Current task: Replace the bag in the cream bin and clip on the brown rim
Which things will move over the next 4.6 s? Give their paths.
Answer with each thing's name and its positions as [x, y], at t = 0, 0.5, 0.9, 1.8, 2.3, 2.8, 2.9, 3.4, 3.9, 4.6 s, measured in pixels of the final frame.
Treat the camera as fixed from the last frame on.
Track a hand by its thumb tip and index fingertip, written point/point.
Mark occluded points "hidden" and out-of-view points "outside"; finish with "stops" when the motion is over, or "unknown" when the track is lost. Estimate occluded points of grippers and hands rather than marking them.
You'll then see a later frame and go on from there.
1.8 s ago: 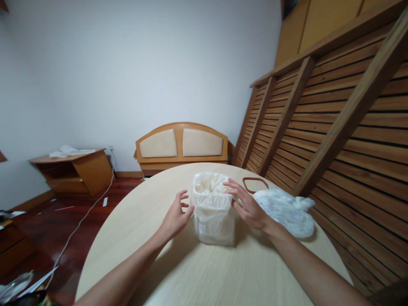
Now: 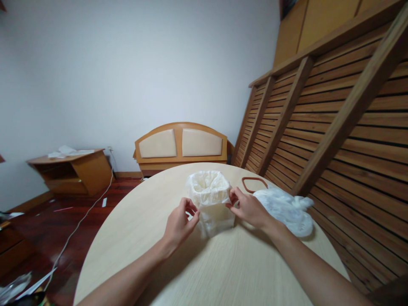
left hand: [199, 212]/[194, 210] [198, 213]/[197, 218] [201, 212]/[199, 213] [194, 212]/[194, 216] [196, 204]/[194, 201] [209, 192]/[208, 190] [209, 192]/[206, 191] [198, 195]/[199, 192] [203, 193]/[205, 189] [192, 181]/[193, 179]
right hand: [230, 205]/[230, 200] [232, 208]/[231, 201] [233, 210]/[233, 204] [229, 212]/[232, 215] [231, 209]/[237, 211] [210, 191]/[208, 189] [210, 192]/[207, 190] [217, 190]/[213, 193] [207, 190]/[208, 189] [209, 215]/[209, 208]

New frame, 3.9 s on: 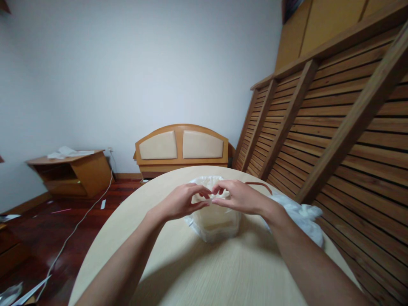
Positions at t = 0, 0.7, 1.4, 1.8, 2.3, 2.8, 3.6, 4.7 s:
cream bin: [214, 214] [210, 212] [212, 203] [214, 202] [213, 202] [209, 207] [207, 211] [221, 189]
translucent white bin bag: [213, 209] [209, 209] [212, 199] [215, 198] [214, 199] [209, 207] [207, 212] [220, 187]
left hand: [209, 204]/[210, 200] [196, 190]/[197, 187] [194, 188]/[195, 186] [194, 188]/[195, 187] [195, 189]/[195, 188] [195, 190]/[197, 189] [193, 189]/[199, 187] [214, 200]/[216, 199]
right hand: [213, 202]/[213, 200] [215, 230]/[215, 221] [197, 238]/[205, 209] [187, 235]/[198, 221] [193, 250]/[201, 224] [210, 216]/[207, 211] [213, 191]/[212, 186] [237, 171]/[235, 172]

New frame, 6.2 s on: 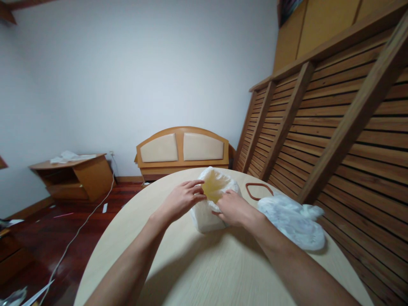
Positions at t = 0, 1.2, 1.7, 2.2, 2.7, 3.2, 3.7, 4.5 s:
cream bin: [214, 198] [218, 199] [216, 198] [211, 202] [212, 208] stops
translucent white bin bag: [214, 197] [218, 198] [216, 197] [211, 202] [214, 208] [217, 211] [220, 218] [219, 219]
left hand: [202, 199]/[207, 199] [209, 210]/[212, 208] [207, 207]/[210, 206] [200, 197]/[204, 197] [207, 205]/[207, 201] [205, 208]/[206, 198] [212, 205]/[211, 198] [210, 203]/[210, 202]

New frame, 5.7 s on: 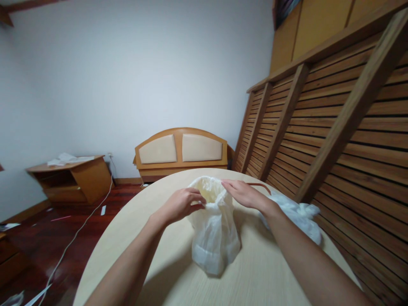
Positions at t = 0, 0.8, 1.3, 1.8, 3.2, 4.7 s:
cream bin: [210, 208] [206, 209] [205, 208] [204, 207] [199, 200] [203, 202]
translucent white bin bag: [214, 223] [210, 220] [210, 215] [206, 215] [198, 203] [204, 201]
left hand: [206, 207]/[207, 208] [211, 203]/[209, 200] [208, 204]/[206, 201] [206, 206]/[205, 197] [199, 236]/[196, 227] [203, 197]/[202, 188]
right hand: [220, 182]/[217, 188] [213, 208]/[210, 193] [215, 203]/[211, 197] [217, 196]/[208, 193] [207, 242]/[205, 238] [221, 216]/[218, 215]

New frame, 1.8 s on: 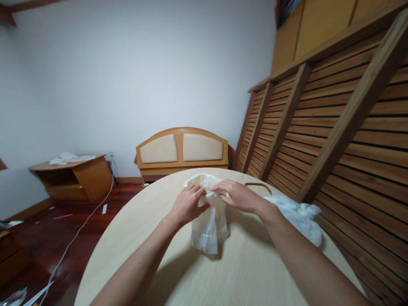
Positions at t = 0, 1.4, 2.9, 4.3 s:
cream bin: [205, 207] [200, 200] [205, 201] [202, 203]
translucent white bin bag: [208, 214] [200, 203] [205, 201] [200, 208]
left hand: [207, 205]/[206, 196] [200, 235]/[197, 226] [204, 197]/[203, 188] [197, 191]/[197, 179]
right hand: [219, 196]/[210, 193] [208, 241]/[206, 237] [222, 215]/[220, 215] [215, 202]/[218, 191]

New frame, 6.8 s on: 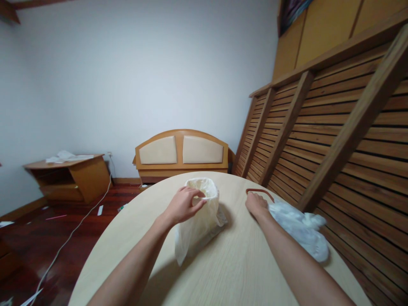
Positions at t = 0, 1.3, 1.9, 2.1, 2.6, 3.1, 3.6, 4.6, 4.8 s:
cream bin: [202, 209] [202, 209] [202, 209] [202, 209] [202, 209] [206, 215] [210, 223] [211, 229] [211, 229]
translucent white bin bag: [198, 216] [202, 225] [202, 225] [202, 225] [202, 225] [202, 223] [206, 234] [207, 243] [207, 243]
brown bin rim: [260, 198] [202, 185] [204, 185] [207, 175] [201, 177] [193, 180] [195, 187] [212, 203] [212, 200]
left hand: [206, 201]/[205, 201] [187, 176]/[182, 172] [189, 178]/[188, 177] [194, 182]/[191, 179] [188, 182]/[186, 183] [183, 181]/[182, 182] [185, 182]/[186, 182] [196, 187]/[194, 192] [196, 187]/[195, 187]
right hand: [252, 200]/[249, 198] [218, 199]/[211, 199] [221, 195]/[216, 195] [220, 192]/[216, 190] [213, 195]/[209, 192] [218, 191]/[218, 188] [223, 203]/[219, 197] [220, 192]/[218, 187] [221, 191]/[219, 187]

